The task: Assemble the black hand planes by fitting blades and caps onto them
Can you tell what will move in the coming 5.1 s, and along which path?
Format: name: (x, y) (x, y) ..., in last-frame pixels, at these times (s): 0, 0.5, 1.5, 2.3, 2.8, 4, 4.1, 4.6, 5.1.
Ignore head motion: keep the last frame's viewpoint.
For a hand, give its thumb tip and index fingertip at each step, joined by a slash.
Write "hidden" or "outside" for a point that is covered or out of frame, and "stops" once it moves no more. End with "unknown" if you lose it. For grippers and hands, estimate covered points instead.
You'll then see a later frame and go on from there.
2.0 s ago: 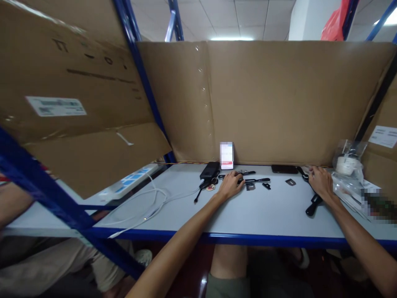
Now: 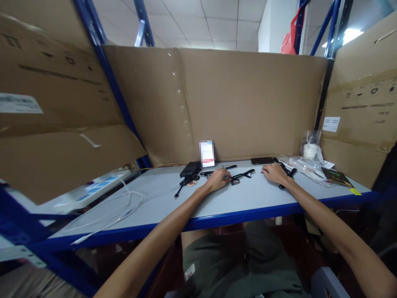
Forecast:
black two-handled hand plane: (238, 176) (242, 180) stops
black two-handled hand plane: (288, 177) (287, 178) (251, 184) (251, 183) (251, 184) (265, 180) (266, 181) (269, 174) (265, 181)
square steel plane blade: (235, 182) (235, 182) hidden hidden hidden hidden hidden (227, 186) (227, 186)
left hand: (230, 179)/(233, 179) (232, 181)/(229, 173) (237, 194)/(239, 187) (242, 199)/(248, 191) (244, 198)/(238, 182) (236, 194)/(236, 185) stops
right hand: (263, 170)/(263, 173) (279, 165)/(277, 166) (249, 205)/(245, 199) (252, 196)/(249, 191) (252, 199)/(248, 194) (273, 186)/(273, 183) (274, 187)/(274, 183) (277, 182)/(275, 180) (274, 185)/(271, 184)

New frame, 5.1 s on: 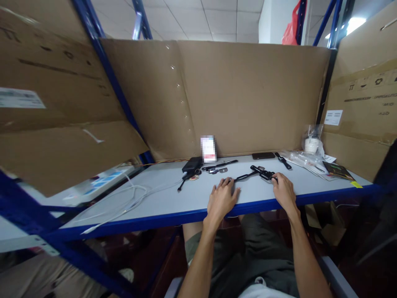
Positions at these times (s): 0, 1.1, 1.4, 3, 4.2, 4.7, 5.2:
black two-handled hand plane: (243, 177) (248, 179) (248, 179) (229, 188) (240, 189) stops
black two-handled hand plane: (265, 175) (284, 170) stops
square steel plane blade: (228, 180) (232, 181) (230, 181) (246, 175) hidden (247, 177) (243, 176)
left hand: (237, 188)/(235, 180) (238, 189)/(239, 179) (231, 186)/(231, 181) (230, 192)/(229, 181) (233, 196)/(235, 189) stops
right hand: (274, 179)/(271, 178) (287, 176)/(288, 172) (253, 184)/(251, 179) (253, 178)/(250, 180) (257, 187)/(252, 188) (251, 175)/(249, 175) (247, 171)/(247, 174)

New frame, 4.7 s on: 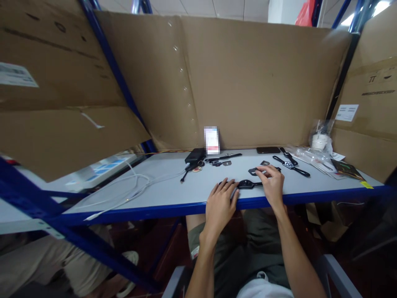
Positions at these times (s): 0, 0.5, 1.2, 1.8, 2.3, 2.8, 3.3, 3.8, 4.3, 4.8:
square steel plane blade: (253, 171) (249, 171) (249, 176) (248, 175) (246, 180) stops
right hand: (258, 170)/(255, 170) (254, 166)/(253, 169) (254, 178)/(251, 165) (252, 176)/(249, 171) (253, 178)/(246, 177) (249, 182)/(247, 173) (252, 186)/(248, 180) (252, 188)/(248, 179) (287, 162)/(283, 162) (276, 169)/(276, 168)

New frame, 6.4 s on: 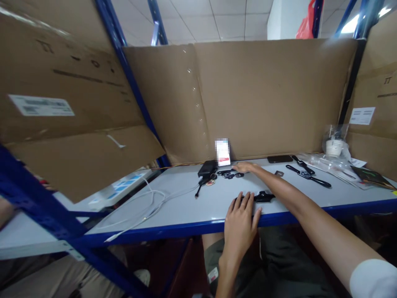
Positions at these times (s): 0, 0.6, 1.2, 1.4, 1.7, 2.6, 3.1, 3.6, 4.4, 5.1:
black two-handled hand plane: (236, 170) (256, 178) stops
left hand: (258, 208)/(255, 193) (258, 206)/(255, 193) (258, 207)/(256, 193) (258, 206)/(256, 192) (258, 206)/(256, 192) (257, 206)/(256, 194) (257, 206)/(256, 194) (256, 202)/(256, 195) (260, 197)/(259, 196) (261, 198)/(261, 191)
right hand: (230, 169)/(235, 169) (259, 162)/(261, 169) (261, 173)/(258, 172) (263, 185)/(259, 182) (264, 190)/(260, 192) (260, 190)/(255, 191) (262, 185)/(259, 184) (260, 191)/(263, 192) (262, 182)/(267, 194) (263, 183)/(266, 192)

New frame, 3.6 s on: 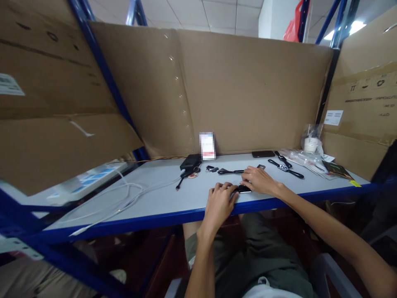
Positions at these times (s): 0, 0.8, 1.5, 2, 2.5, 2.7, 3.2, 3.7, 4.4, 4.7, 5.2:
right hand: (241, 182)/(244, 183) (244, 174)/(248, 185) (245, 176)/(248, 184) (243, 177)/(246, 186) (242, 179)/(247, 188) (244, 178)/(247, 187) (245, 175)/(246, 183) (248, 174)/(249, 181) (245, 177)/(248, 185) (253, 180)/(252, 185) (253, 189)/(253, 189)

